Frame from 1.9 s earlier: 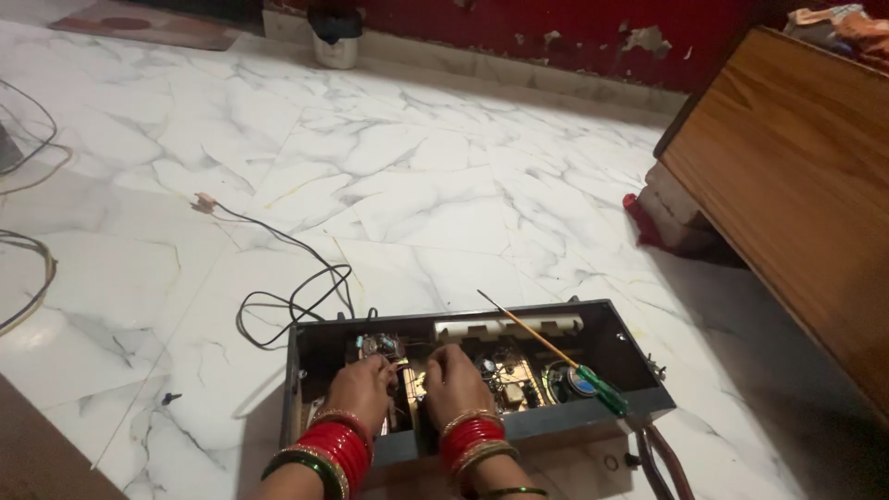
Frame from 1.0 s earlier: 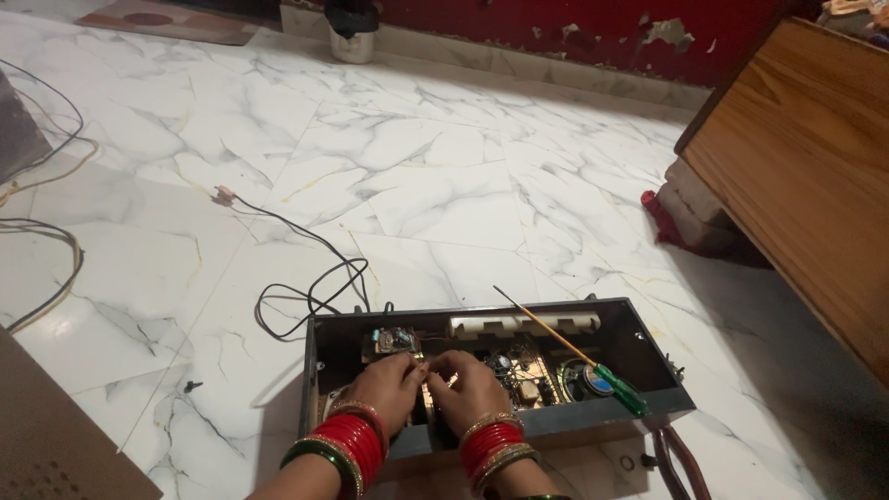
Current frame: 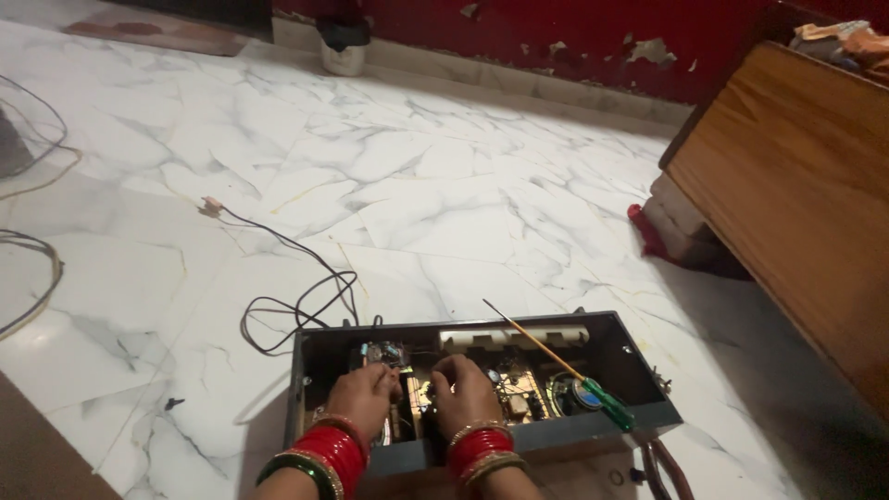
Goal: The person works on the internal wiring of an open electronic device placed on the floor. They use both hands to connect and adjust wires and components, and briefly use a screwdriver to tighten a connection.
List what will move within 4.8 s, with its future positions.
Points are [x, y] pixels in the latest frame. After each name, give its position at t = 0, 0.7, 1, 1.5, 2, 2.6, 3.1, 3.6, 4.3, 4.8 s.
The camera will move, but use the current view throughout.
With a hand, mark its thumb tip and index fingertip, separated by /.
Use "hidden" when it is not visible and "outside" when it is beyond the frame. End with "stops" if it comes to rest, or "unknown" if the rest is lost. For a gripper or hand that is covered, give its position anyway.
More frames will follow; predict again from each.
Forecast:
left hand: [392, 372]/[400, 384] [401, 367]/[404, 375] [406, 373]/[409, 390] [404, 371]/[410, 385] [409, 378]/[410, 385] [412, 373]/[400, 377] [409, 369]/[396, 369] [396, 376]/[389, 376] [408, 370]/[404, 378] [399, 391]/[405, 371]
right hand: [436, 373]/[441, 372] [430, 364]/[429, 348] [421, 379]/[420, 370] [433, 370]/[432, 367] [420, 375]/[417, 371] [414, 378]/[417, 373] [411, 380]/[416, 376] [409, 376]/[410, 368] [423, 374]/[418, 372] [430, 371]/[422, 371]

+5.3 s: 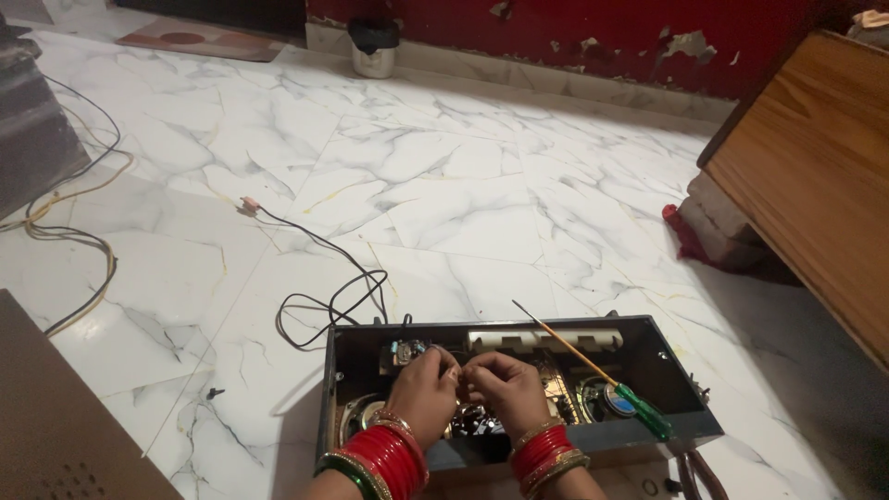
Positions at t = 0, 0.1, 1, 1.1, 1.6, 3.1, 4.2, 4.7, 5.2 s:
right hand: [472, 365]/[465, 368] [473, 365]/[467, 368] [470, 363]/[462, 366] [470, 364]/[461, 365] [462, 371]/[457, 370] [459, 367]/[456, 363] [465, 356]/[468, 355] [519, 298]/[518, 294] [461, 371]/[453, 361]

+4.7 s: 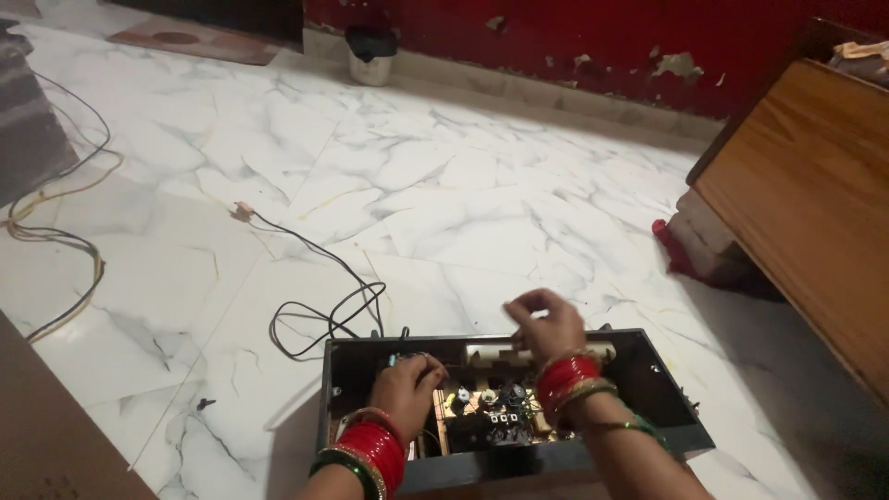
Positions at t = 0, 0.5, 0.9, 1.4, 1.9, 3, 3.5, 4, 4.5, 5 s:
thin internal wires: [446, 372] [442, 375] [459, 388] [463, 385] [459, 389] [452, 368] [455, 375] [459, 387] [448, 399] [436, 393]
left hand: [440, 368]/[443, 374] [442, 387]/[441, 373] [455, 388]/[450, 392] [458, 388]/[451, 397] [450, 392]/[447, 395] [412, 380]/[408, 386] [426, 406]/[419, 403] [447, 408]/[438, 398] [447, 409]/[434, 410] [412, 396]/[404, 395]
right hand: [511, 310]/[510, 305] [454, 383]/[447, 373] [462, 393]/[464, 387] [465, 383]/[464, 394] [463, 393]/[465, 391] [499, 368]/[495, 368] [488, 372]/[484, 373] [472, 391]/[469, 381] [457, 406]/[455, 403] [457, 404]/[462, 401]

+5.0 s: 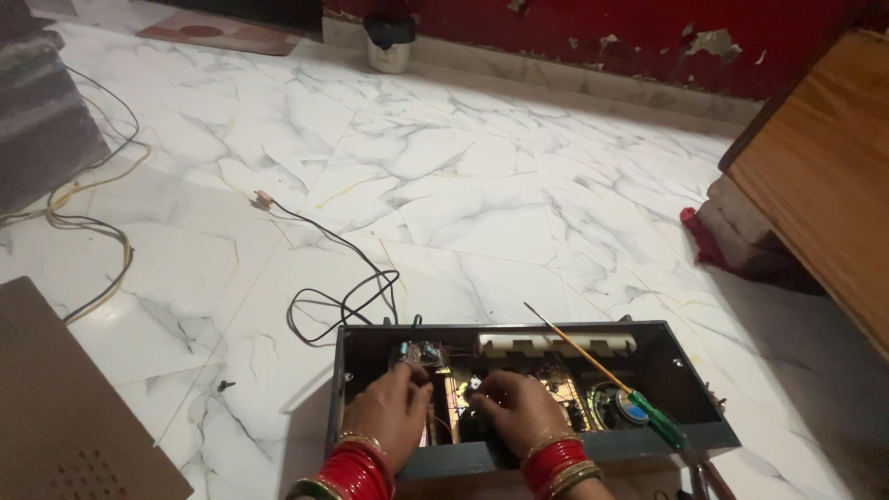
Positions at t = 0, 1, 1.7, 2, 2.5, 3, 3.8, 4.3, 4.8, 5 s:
thin internal wires: [451, 385] [468, 387] [495, 388] [492, 380] [489, 372] [476, 370] [456, 384] [461, 371] [476, 369] [483, 370]
left hand: [427, 387]/[419, 385] [465, 403]/[469, 389] [460, 412]/[456, 412] [452, 404]/[453, 405] [444, 409]/[431, 410] [444, 377]/[444, 380] [453, 387]/[448, 390] [446, 368]/[443, 372] [436, 374]/[436, 367] [446, 377]/[446, 365]
right hand: [473, 398]/[479, 395] [478, 389]/[477, 389] [547, 354]/[543, 353] [535, 357]/[533, 358] [529, 360]/[526, 360] [505, 369]/[505, 369] [465, 403]/[463, 383] [470, 399]/[477, 400] [473, 389]/[487, 391] [473, 390]/[485, 389]

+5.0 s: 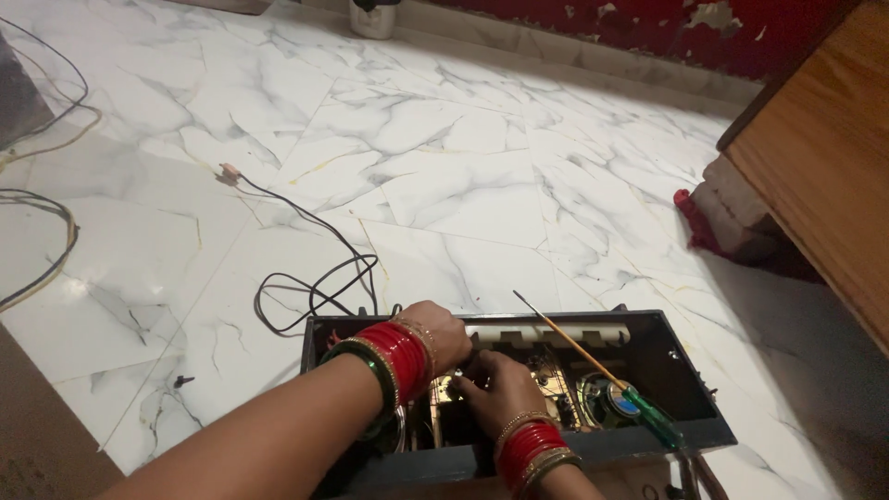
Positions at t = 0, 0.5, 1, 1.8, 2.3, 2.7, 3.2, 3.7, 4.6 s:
thin internal wires: [467, 361] [468, 358] [483, 345] [482, 355] [484, 356] [489, 352] [486, 346] [465, 346] [456, 343]
left hand: [427, 370]/[427, 357] [425, 379]/[428, 361] [442, 361]/[442, 344] [453, 359]/[445, 355] [450, 354]/[443, 351] [453, 362]/[442, 355] [468, 350]/[464, 345] [381, 402]/[380, 395] [388, 392]/[377, 402]
right hand: [456, 382]/[468, 382] [456, 379]/[465, 378] [489, 351]/[491, 345] [471, 368]/[471, 357] [483, 368]/[485, 368] [477, 359]/[479, 344] [481, 359]/[483, 349] [494, 361]/[490, 354] [482, 370]/[476, 365]

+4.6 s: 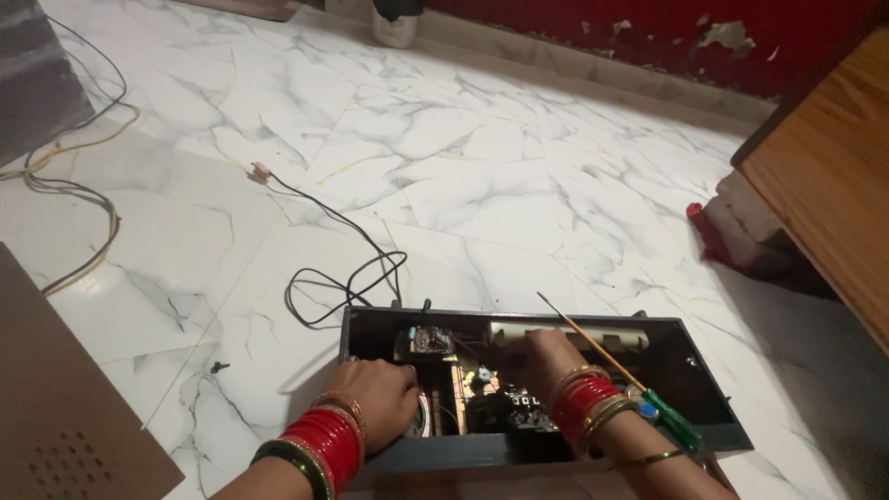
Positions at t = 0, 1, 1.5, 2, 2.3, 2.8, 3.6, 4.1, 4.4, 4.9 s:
right hand: [505, 372]/[498, 367] [500, 358]/[491, 346] [488, 371]/[486, 365] stops

